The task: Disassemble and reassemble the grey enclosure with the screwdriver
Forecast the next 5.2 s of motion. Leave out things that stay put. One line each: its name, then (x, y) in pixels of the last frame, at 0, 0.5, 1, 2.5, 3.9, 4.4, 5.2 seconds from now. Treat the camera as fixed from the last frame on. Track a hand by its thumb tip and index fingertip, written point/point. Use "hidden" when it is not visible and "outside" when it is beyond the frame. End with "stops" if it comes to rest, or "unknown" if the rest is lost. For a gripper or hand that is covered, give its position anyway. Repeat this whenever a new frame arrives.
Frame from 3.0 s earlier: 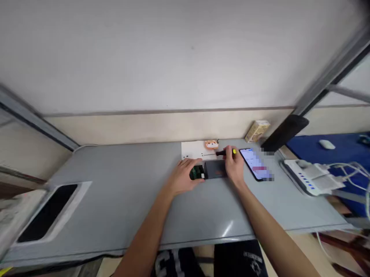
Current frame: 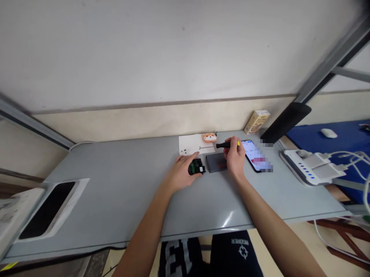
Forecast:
black and yellow screwdriver: hidden (222, 148) (217, 152) (219, 152) (207, 155) stops
left hand: (200, 174)/(199, 153) (199, 169)/(197, 156) (194, 161)/(194, 161) (195, 164)/(196, 158) (199, 174)/(201, 161) (199, 174)/(197, 164) (199, 174)/(196, 168)

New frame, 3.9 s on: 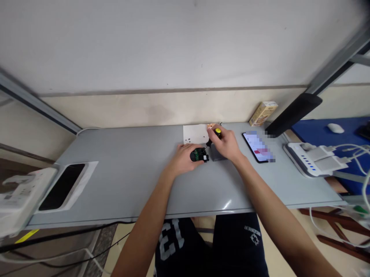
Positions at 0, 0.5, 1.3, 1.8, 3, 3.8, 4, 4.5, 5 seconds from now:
left hand: (202, 161)/(204, 149) (202, 161)/(201, 152) (202, 161)/(199, 156) (200, 155)/(200, 154) (202, 160)/(203, 148) stops
right hand: (210, 130)/(211, 138) (211, 124)/(214, 135) (212, 126)/(214, 138) (224, 121)/(221, 133) (220, 124)/(220, 136) (216, 125)/(217, 137) (215, 126)/(216, 138) (205, 131)/(212, 139) (207, 127)/(213, 135)

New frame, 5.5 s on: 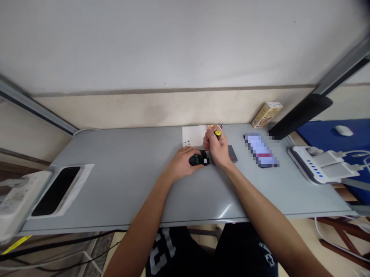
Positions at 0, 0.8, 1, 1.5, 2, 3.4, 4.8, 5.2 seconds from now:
right hand: (208, 129)/(213, 138) (217, 126)/(214, 132) (216, 126)/(211, 132) (222, 123)/(212, 130) (224, 122)/(211, 129) (215, 128)/(216, 133) (223, 122)/(212, 129) (218, 125)/(211, 133)

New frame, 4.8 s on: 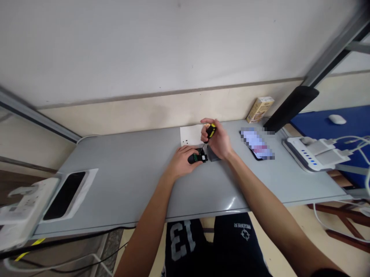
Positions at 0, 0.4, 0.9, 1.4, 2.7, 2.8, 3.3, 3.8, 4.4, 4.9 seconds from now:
right hand: (215, 119)/(206, 126) (211, 122)/(206, 130) (216, 119)/(209, 128) (216, 119)/(208, 125) (211, 123)/(214, 129) (215, 120)/(210, 128) (212, 122)/(206, 130) (216, 119)/(209, 126) stops

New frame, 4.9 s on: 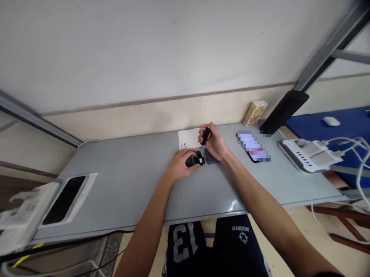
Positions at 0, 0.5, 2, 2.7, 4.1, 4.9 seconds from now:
black and yellow screwdriver: (205, 138) (205, 137) (207, 132) (202, 136) (188, 143) (190, 143)
left hand: (198, 164)/(197, 158) (198, 164)/(197, 159) (188, 150)/(187, 147) (186, 150)/(187, 149) (185, 152)/(186, 157) (185, 152)/(186, 158)
right hand: (213, 122)/(204, 129) (212, 122)/(203, 129) (216, 122)/(212, 126) (209, 126)/(205, 130) (186, 136)/(188, 138) (188, 133)/(190, 137)

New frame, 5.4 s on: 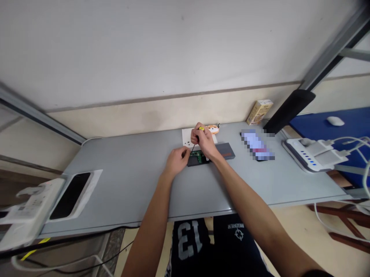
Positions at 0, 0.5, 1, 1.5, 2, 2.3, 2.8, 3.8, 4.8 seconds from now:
right hand: (193, 129)/(199, 134) (194, 129)/(200, 134) (199, 124)/(193, 127) (201, 123)/(195, 128) (203, 122)/(197, 127) (200, 123)/(200, 130) (202, 122)/(198, 129) (202, 122)/(197, 128) (201, 123)/(201, 128)

